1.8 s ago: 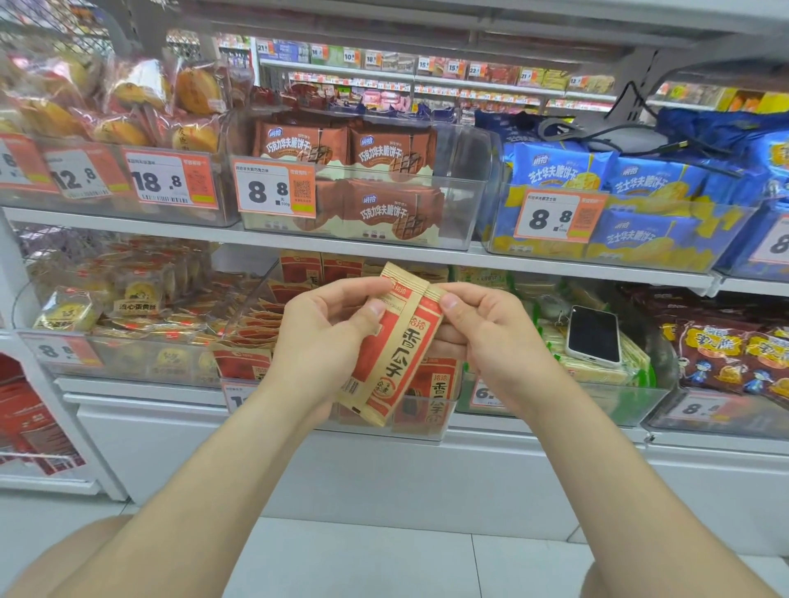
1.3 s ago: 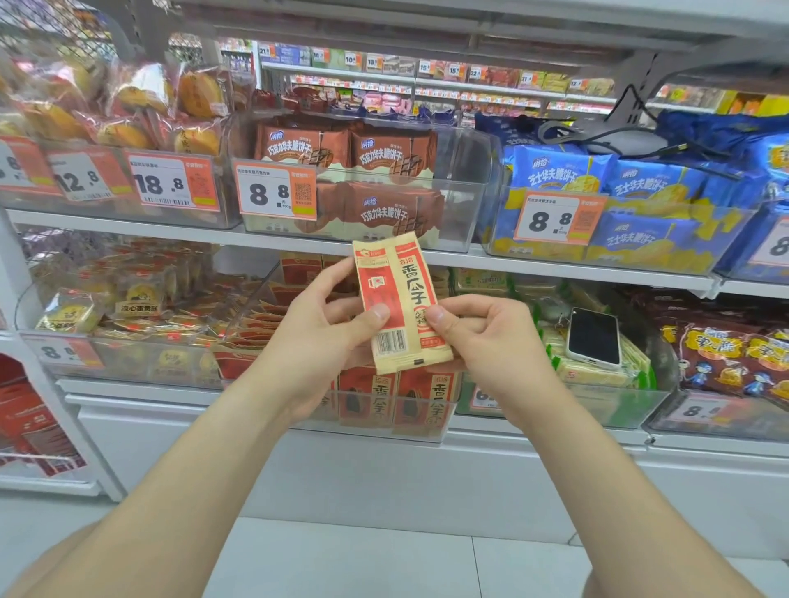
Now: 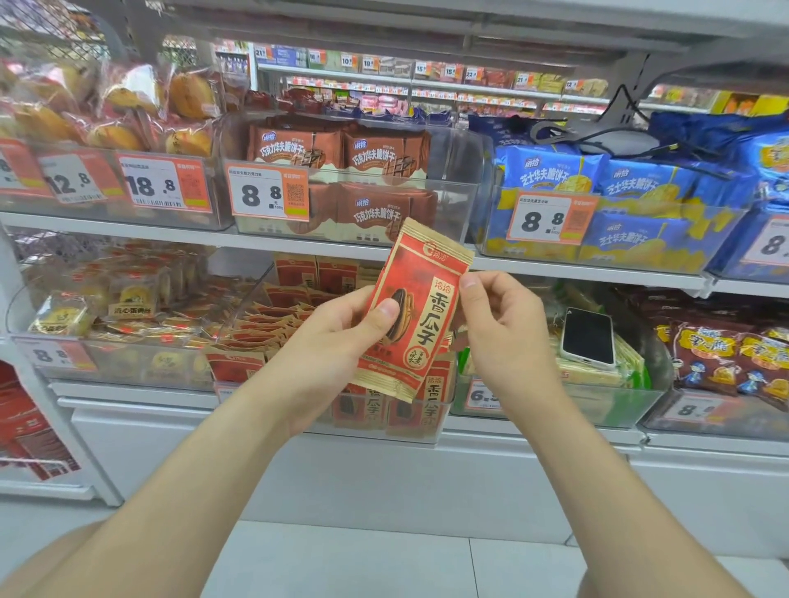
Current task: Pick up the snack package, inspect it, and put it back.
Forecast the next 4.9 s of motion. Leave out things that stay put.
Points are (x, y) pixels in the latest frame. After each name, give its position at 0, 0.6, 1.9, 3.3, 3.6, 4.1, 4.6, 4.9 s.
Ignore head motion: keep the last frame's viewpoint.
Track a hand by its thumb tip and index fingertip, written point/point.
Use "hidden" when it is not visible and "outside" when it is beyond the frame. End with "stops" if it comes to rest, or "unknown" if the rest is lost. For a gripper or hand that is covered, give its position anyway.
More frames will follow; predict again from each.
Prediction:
red and tan sunflower seed packet: (414, 311) (433, 257) (365, 320) hidden hidden hidden hidden hidden
red and tan sunflower seed packet: hidden hidden hidden (459, 282) (450, 343) (411, 351) (405, 338) (391, 303)
left hand: (391, 300)/(418, 295) (345, 290)/(347, 290) (355, 363)/(343, 336) (358, 320)/(372, 307) (423, 298)/(429, 291) (424, 283)/(433, 308) (402, 279)/(414, 295) (374, 257)/(399, 281)
right hand: (468, 276)/(453, 295) (446, 273)/(450, 271) (374, 332)/(380, 364) (495, 239)/(496, 224) (485, 282)/(479, 271) (444, 280)/(437, 284) (419, 299)/(420, 287) (381, 332)/(404, 304)

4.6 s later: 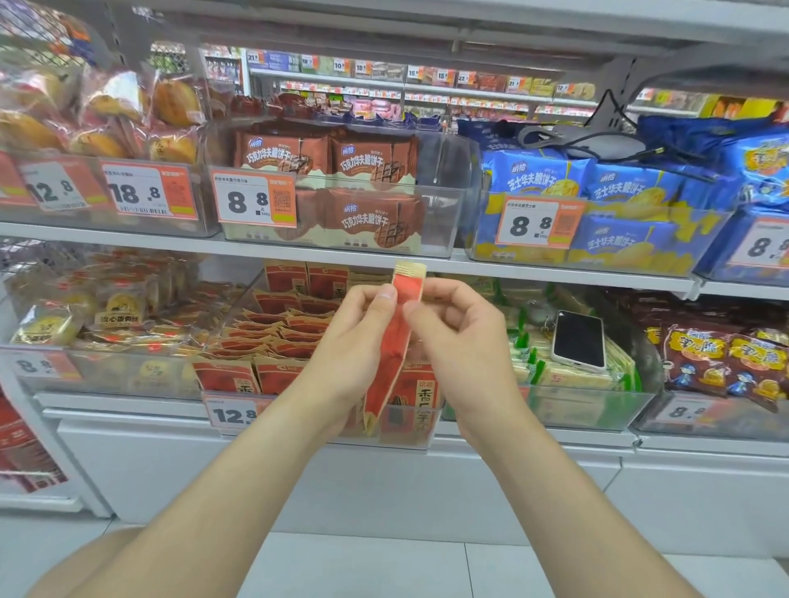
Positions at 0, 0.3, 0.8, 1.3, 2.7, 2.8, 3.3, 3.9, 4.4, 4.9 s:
red and tan sunflower seed packet: (392, 345) (378, 309) (415, 286) (397, 286) (400, 361) (410, 364) (405, 366) (391, 363) (402, 299) (393, 287)
left hand: (388, 286)/(401, 302) (360, 264)/(387, 287) (399, 328)/(413, 309) (383, 319)/(400, 295) (373, 302)/(395, 301) (371, 304)/(365, 289) (416, 316)/(380, 324) (381, 299)/(380, 317) (400, 323)/(362, 344) (408, 340)/(374, 351)
right hand: (406, 306)/(407, 293) (367, 340)/(390, 311) (424, 297)/(420, 337) (397, 325)/(406, 328) (430, 308)/(417, 314) (435, 307)/(421, 318) (424, 295)/(419, 320) (429, 286)/(412, 306) (433, 299)/(417, 320) (398, 310)/(407, 306)

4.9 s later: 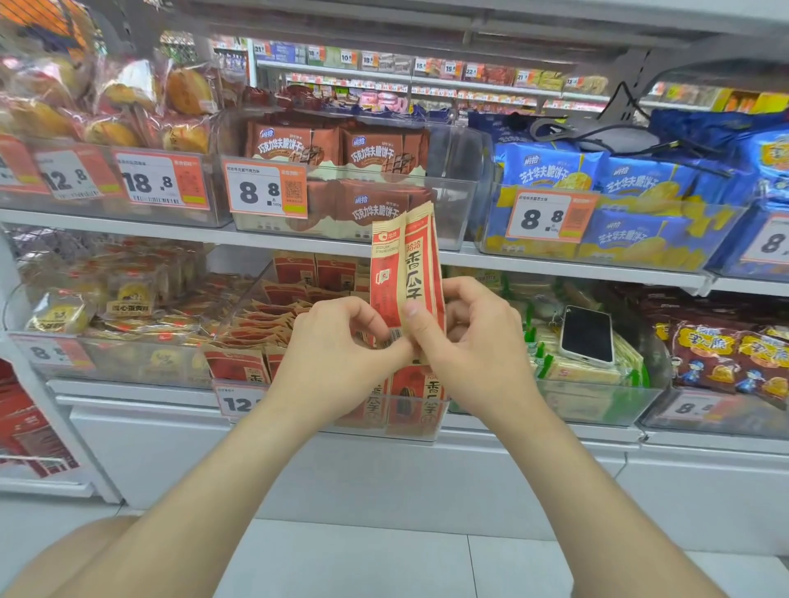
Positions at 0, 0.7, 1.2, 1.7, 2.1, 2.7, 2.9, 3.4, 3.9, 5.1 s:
red and tan sunflower seed packet: (406, 277) (423, 287) (390, 337) (398, 355) (385, 327) (410, 290) (411, 291) (436, 303) (424, 330) (357, 312)
left hand: (420, 330)/(386, 341) (396, 327)/(402, 330) (427, 322)/(373, 317) (401, 314)/(407, 330) (368, 282)/(386, 294) (403, 318)/(404, 280) (400, 317)/(402, 279) (408, 363)/(429, 298) (393, 336)/(423, 305) (365, 352)/(357, 360)
right hand: (410, 300)/(418, 297) (431, 302)/(422, 296) (384, 384)/(383, 360) (430, 313)/(430, 332) (390, 351)/(400, 333) (425, 298)/(407, 323) (424, 298)/(407, 323) (390, 340)/(486, 240) (406, 313)/(454, 290) (372, 307)/(347, 291)

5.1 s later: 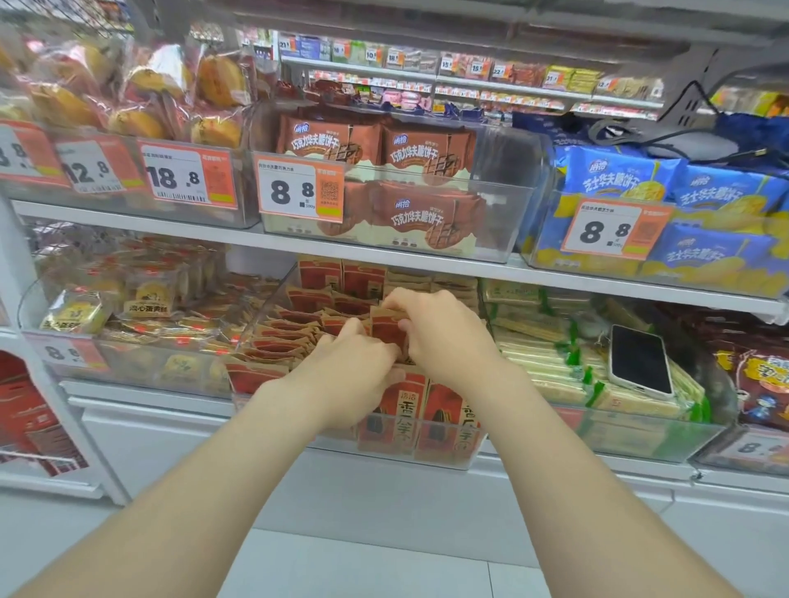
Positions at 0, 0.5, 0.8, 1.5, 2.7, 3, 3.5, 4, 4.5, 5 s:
red and tan sunflower seed packet: (392, 327) (397, 317) (395, 309) hidden hidden hidden hidden hidden hidden hidden
red and tan sunflower seed packet: hidden hidden (394, 343) (462, 276) (469, 384) (458, 366) (477, 276) (486, 291) (464, 301) (450, 307)
left hand: (399, 371)/(389, 378) (386, 382)/(397, 339) (389, 381)/(399, 355) (386, 315)/(393, 304) (467, 316)/(488, 332) (450, 299)/(465, 315) (468, 287)/(467, 306) (479, 340)/(490, 365) (460, 353)/(453, 308) (436, 317)/(445, 301)
right hand: (409, 322)/(382, 303) (418, 323)/(409, 294) (408, 334)/(402, 330) (501, 250)/(502, 248) (496, 314)/(484, 319) (472, 321)/(471, 320) (486, 301)/(490, 313) (509, 303)/(514, 353) (492, 314)/(468, 350) (475, 356)/(496, 302)

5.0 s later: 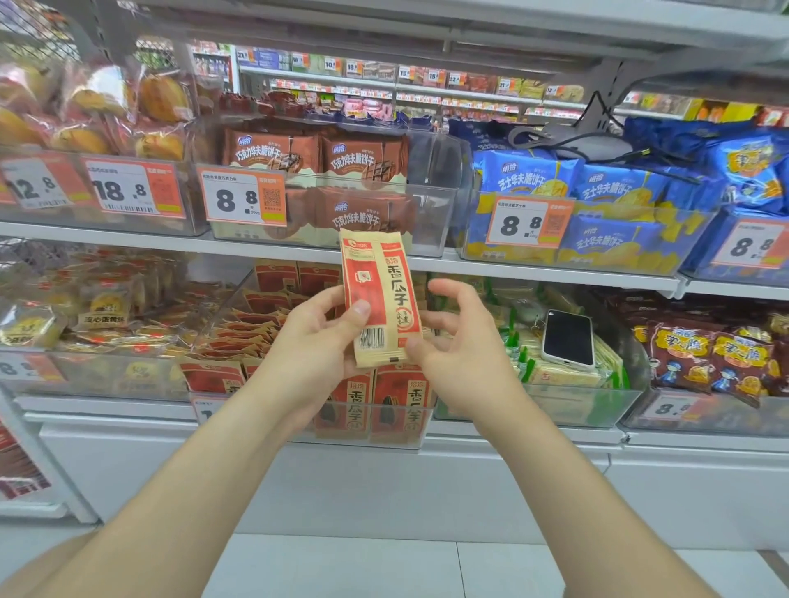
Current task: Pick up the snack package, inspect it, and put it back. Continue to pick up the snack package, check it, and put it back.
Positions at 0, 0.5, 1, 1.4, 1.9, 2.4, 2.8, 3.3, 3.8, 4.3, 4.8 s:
red and tan sunflower seed packet: (381, 297) (379, 298) (387, 361) (392, 360) (396, 364) (410, 370) (371, 332) (398, 301) (405, 303) (390, 298) (389, 300)
left hand: (367, 305)/(377, 292) (363, 302)/(375, 295) (371, 305)/(398, 313) (375, 303)/(402, 305) (416, 322)/(384, 324) (390, 310)/(395, 325) (343, 276)/(349, 310) (421, 343)/(398, 365) (396, 343)/(400, 355) (394, 316)/(378, 319) (388, 328)/(377, 334)
right hand: (406, 339)/(423, 290) (414, 346)/(425, 316) (426, 309)/(411, 322) (428, 306)/(413, 312) (427, 303)/(413, 321) (436, 286)/(423, 310) (389, 339)/(377, 341) (415, 304)/(408, 330) (418, 306)/(404, 329) (400, 328)/(378, 320) (406, 336)/(386, 320)

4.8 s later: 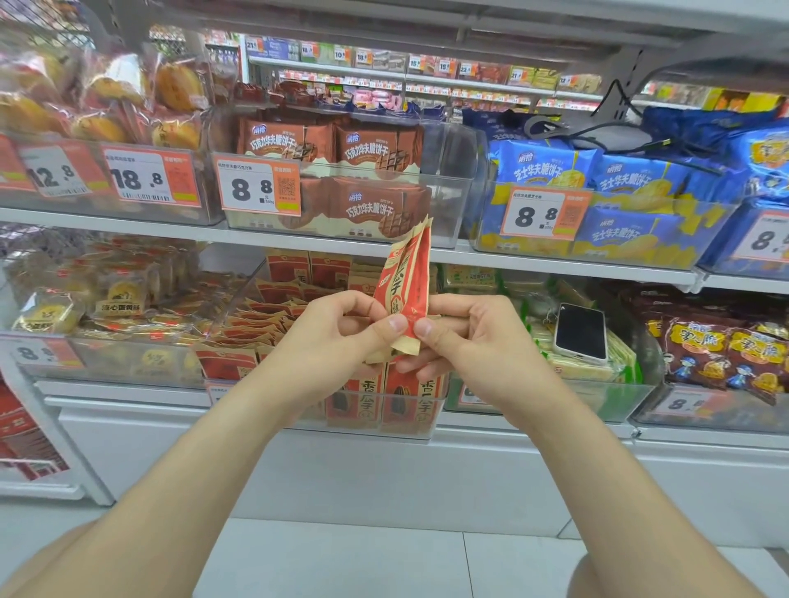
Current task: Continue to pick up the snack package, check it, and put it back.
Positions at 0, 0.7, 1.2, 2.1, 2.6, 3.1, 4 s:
red and tan sunflower seed packet: (404, 290) (395, 323) (393, 338) (400, 301) (402, 297) (370, 280) (369, 325)
left hand: (403, 317)/(392, 324) (401, 305)/(390, 321) (421, 346)/(417, 326) (386, 304)/(393, 281) (375, 337)/(393, 296) (368, 347)/(362, 327) (362, 336)/(362, 347)
right hand: (420, 326)/(401, 309) (413, 310)/(403, 316) (421, 294)/(421, 304) (420, 315)/(419, 311) (409, 297)/(427, 266) (380, 279)/(392, 268) (381, 313)/(366, 305)

